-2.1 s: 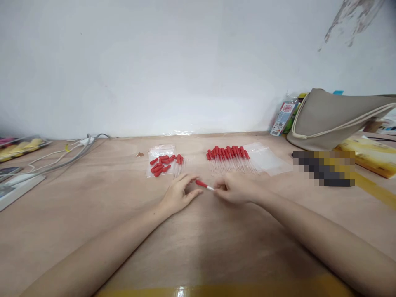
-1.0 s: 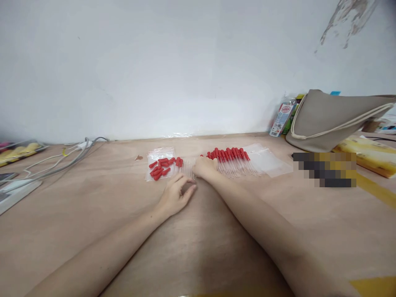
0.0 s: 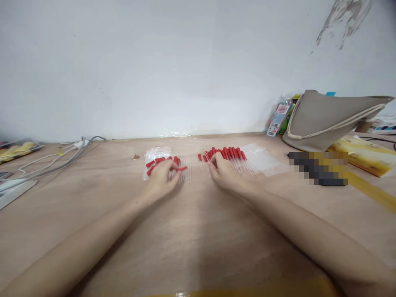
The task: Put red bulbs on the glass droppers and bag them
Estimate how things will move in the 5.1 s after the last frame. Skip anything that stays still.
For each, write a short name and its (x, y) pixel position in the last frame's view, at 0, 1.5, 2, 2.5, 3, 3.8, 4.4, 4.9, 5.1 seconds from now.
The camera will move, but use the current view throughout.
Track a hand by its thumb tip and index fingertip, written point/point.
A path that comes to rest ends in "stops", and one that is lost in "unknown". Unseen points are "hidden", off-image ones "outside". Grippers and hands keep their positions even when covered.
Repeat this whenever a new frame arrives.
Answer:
red rubber bulb: (182, 169) (195, 194) (194, 194) (193, 194) (206, 158) hidden hidden hidden hidden
clear glass dropper tube: (209, 163) (208, 193) (206, 192) (205, 193) (215, 171) hidden hidden hidden hidden
red rubber bulb: hidden hidden hidden hidden hidden hidden (168, 152) (185, 183) (193, 189)
clear glass dropper tube: hidden hidden hidden hidden hidden hidden (191, 169) (215, 172) (216, 178)
left hand: (178, 171)/(177, 171) (200, 196)/(202, 196) (199, 196)/(201, 194) (198, 196)/(200, 194) (193, 194)/(192, 193) (177, 171)/(176, 174) (172, 154)/(170, 153) (186, 181)/(187, 177) (197, 192)/(192, 190)
right hand: (210, 164)/(209, 162) (216, 193)/(212, 195) (211, 191)/(213, 195) (207, 192)/(211, 201) (212, 167)/(216, 174) (192, 166)/(197, 170) (191, 168)/(193, 170) (218, 176)/(215, 172) (219, 182)/(215, 181)

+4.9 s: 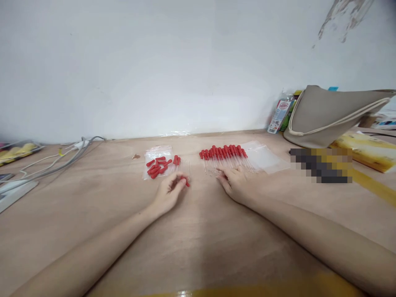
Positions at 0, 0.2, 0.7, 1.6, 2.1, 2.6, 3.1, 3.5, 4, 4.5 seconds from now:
red rubber bulb: (186, 182) (194, 188) (193, 186) (195, 195) (193, 196) (208, 169) (209, 152) hidden hidden hidden
clear glass dropper tube: (216, 171) (217, 177) (208, 186) (207, 192) (205, 194) (223, 183) (213, 166) hidden hidden hidden
glass dropper with red bulb: (175, 165) (175, 165) (175, 165) (175, 165) (175, 165) (175, 165) (175, 165) (175, 165) (188, 163) (187, 163)
glass dropper with red bulb: (178, 166) (178, 166) (178, 166) (178, 166) (178, 166) (178, 166) (178, 166) (178, 166) (191, 164) (190, 163)
left hand: (186, 180)/(187, 176) (198, 191)/(193, 189) (197, 189)/(195, 183) (201, 197)/(201, 197) (199, 197)/(200, 196) (197, 192)/(198, 182) (192, 188)/(192, 186) (184, 179)/(182, 169) (198, 177)/(196, 168) (192, 171)/(190, 162)
right hand: (219, 175)/(216, 171) (220, 181)/(216, 179) (215, 189)/(211, 188) (214, 192)/(210, 193) (208, 193)/(212, 200) (219, 180)/(224, 189) (211, 156)/(214, 161) (190, 168)/(194, 171) (198, 166)/(201, 166) (198, 161)/(202, 164)

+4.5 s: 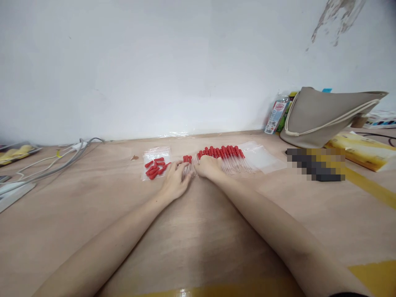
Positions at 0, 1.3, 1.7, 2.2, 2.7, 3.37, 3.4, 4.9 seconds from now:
red rubber bulb: hidden (194, 181) (194, 183) (195, 190) (195, 193) (200, 173) (202, 168) hidden
clear glass dropper tube: (197, 166) (211, 178) (208, 183) (208, 188) (207, 192) (212, 183) (213, 178) hidden
left hand: (190, 171)/(188, 163) (198, 185)/(191, 184) (198, 185)/(199, 181) (200, 192)/(202, 191) (201, 195)/(203, 193) (194, 182)/(191, 167) (194, 182)/(191, 169) (176, 172)/(179, 172)
right hand: (196, 162)/(200, 165) (217, 181)/(212, 180) (214, 185)/(210, 185) (216, 188)/(213, 190) (209, 192)/(215, 198) (213, 182)/(219, 192) (212, 177)/(218, 187) (196, 162)/(200, 166)

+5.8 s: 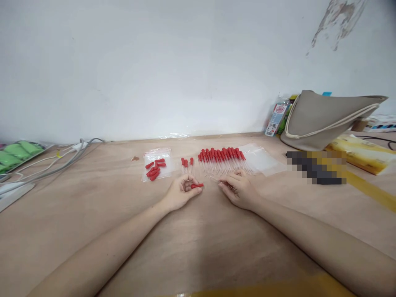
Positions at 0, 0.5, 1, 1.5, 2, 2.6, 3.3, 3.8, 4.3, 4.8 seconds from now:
red rubber bulb: (197, 186) (200, 184) (199, 184) (199, 191) (199, 194) (196, 190) (196, 191) (213, 158) (207, 154) hidden
clear glass dropper tube: (218, 181) (214, 185) (213, 186) (212, 190) (209, 193) (210, 189) (209, 190) (223, 170) hidden hidden
left hand: (203, 190)/(197, 186) (202, 185)/(200, 180) (204, 188)/(204, 186) (204, 194)/(205, 192) (205, 196)/(206, 194) (202, 193)/(203, 190) (200, 193)/(203, 190) (199, 191)/(198, 193) (199, 192)/(199, 194) (190, 180)/(189, 181)
right hand: (222, 185)/(219, 183) (218, 189)/(214, 187) (217, 190)/(212, 189) (217, 190)/(214, 192) (211, 192)/(215, 203) (215, 188)/(217, 195) (213, 191)/(221, 201) (220, 166)/(225, 174) (205, 160)/(211, 165) (199, 167)/(198, 171)

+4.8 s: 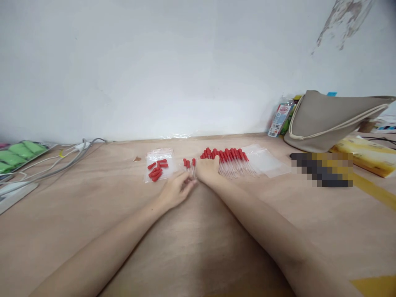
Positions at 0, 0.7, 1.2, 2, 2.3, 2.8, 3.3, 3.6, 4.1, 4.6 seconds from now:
red rubber bulb: hidden (163, 159) (178, 162) (197, 184) (197, 189) (198, 195) (198, 198) (198, 195) (222, 149) (222, 149)
clear glass dropper tube: (197, 168) (222, 174) (222, 173) (211, 187) (210, 190) (211, 193) (209, 197) (210, 195) (228, 162) hidden
left hand: (193, 181)/(192, 183) (162, 161)/(169, 160) (183, 162)/(182, 159) (201, 189)/(202, 184) (201, 191)/(204, 189) (203, 197)/(205, 197) (205, 201)/(205, 199) (204, 197)/(205, 194) (202, 196)/(203, 197) (203, 197)/(207, 190)
right hand: (201, 168)/(201, 172) (228, 180)/(223, 177) (226, 180)/(219, 176) (217, 190)/(214, 192) (216, 193)/(213, 196) (218, 192)/(216, 197) (213, 197)/(218, 205) (213, 195)/(218, 204) (226, 157)/(231, 164) (207, 164)/(210, 168)

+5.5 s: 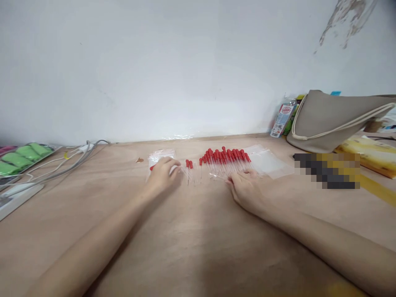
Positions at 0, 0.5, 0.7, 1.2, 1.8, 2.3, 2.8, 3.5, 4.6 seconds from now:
red rubber bulb: hidden (169, 161) (182, 165) (201, 186) (200, 189) (201, 195) (200, 196) (209, 157) hidden
clear glass dropper tube: (220, 177) (226, 179) (226, 180) (216, 184) (213, 189) (214, 194) (211, 195) (216, 170) hidden
left hand: (179, 168)/(181, 168) (172, 161)/(174, 161) (185, 165)/(189, 162) (204, 189)/(201, 181) (204, 191)/(206, 189) (208, 198)/(209, 197) (207, 198)/(208, 197) (207, 202)/(208, 199) (180, 174)/(185, 175)
right hand: (230, 179)/(232, 186) (236, 184)/(232, 184) (237, 184)/(235, 185) (221, 186)/(217, 187) (218, 191)/(213, 191) (221, 194)/(218, 197) (213, 194)/(219, 203) (213, 163)/(217, 169) (193, 169)/(196, 169)

